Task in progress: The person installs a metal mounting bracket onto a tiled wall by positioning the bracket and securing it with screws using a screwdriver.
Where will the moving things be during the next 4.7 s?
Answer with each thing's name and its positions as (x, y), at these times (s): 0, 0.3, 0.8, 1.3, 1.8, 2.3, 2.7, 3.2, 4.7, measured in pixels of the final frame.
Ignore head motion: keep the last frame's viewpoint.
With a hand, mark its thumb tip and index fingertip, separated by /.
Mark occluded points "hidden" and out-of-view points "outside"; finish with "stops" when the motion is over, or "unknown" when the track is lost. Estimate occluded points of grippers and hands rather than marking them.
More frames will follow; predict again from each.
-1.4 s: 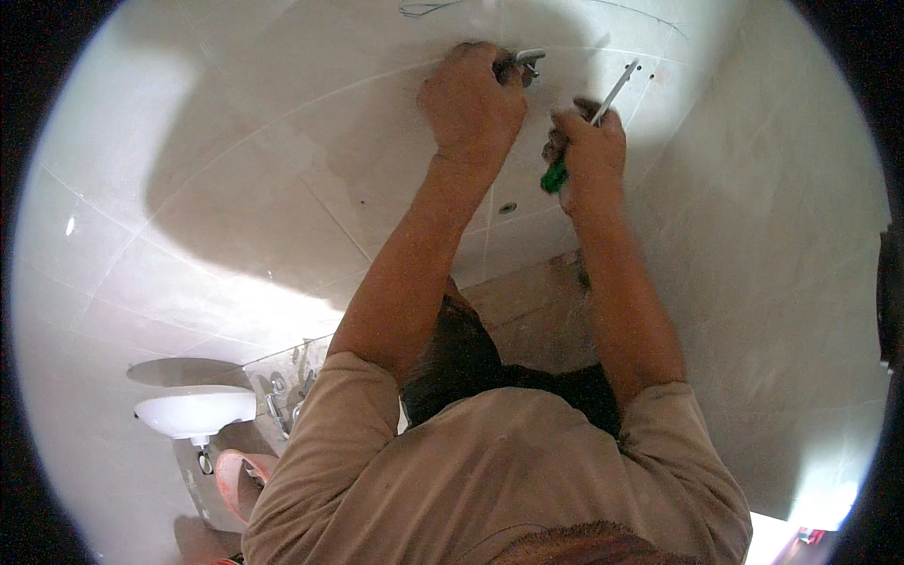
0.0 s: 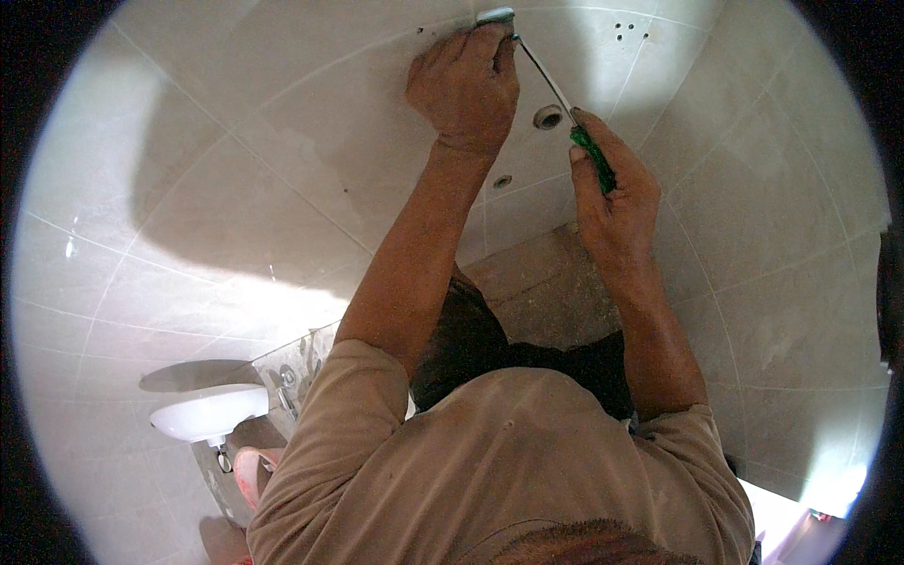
green-handled screwdriver: (576, 129) (578, 127) (585, 114) (589, 108) (589, 110) (589, 103) (590, 105) (590, 108) (587, 100)
metal mounting bracket: (496, 20) (492, 20) (490, 23) (491, 23) (501, 22) (503, 27) (503, 33) (502, 40) (494, 30)
left hand: (511, 41)/(500, 33) (507, 41)/(499, 33) (499, 39)/(493, 32) (501, 43)/(499, 31) (501, 48)/(498, 29) (496, 44)/(488, 10) (493, 43)/(484, 2) (493, 43)/(477, 23) (480, 22)/(484, 5)
right hand: (582, 152)/(582, 119) (587, 153)/(580, 113) (602, 138)/(607, 118) (606, 134)/(617, 116) (607, 147)/(609, 116) (613, 137)/(610, 110) (612, 137)/(610, 109) (607, 142)/(607, 114) (602, 127)/(610, 101)

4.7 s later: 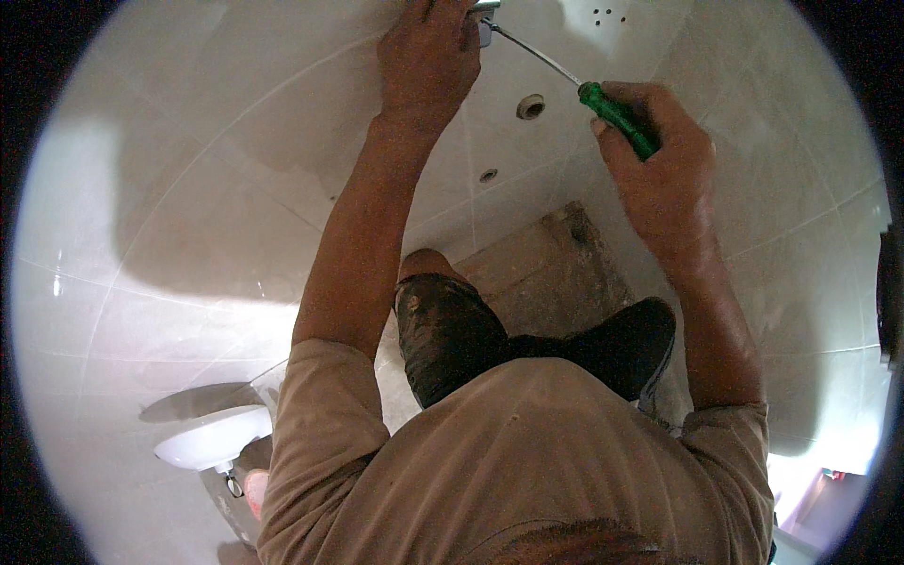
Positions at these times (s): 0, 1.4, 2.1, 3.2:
green-handled screwdriver: (586, 92) (598, 113) (583, 109) (591, 112)
metal mounting bracket: (484, 23) (516, 38) (498, 35) (500, 26)
left hand: (469, 14)/outside (500, 30)/(512, 12) (482, 34)/(495, 4) (485, 25)/outside
right hand: (603, 119)/(609, 92) (620, 148)/(618, 112) (610, 134)/(601, 118) (621, 131)/(606, 115)

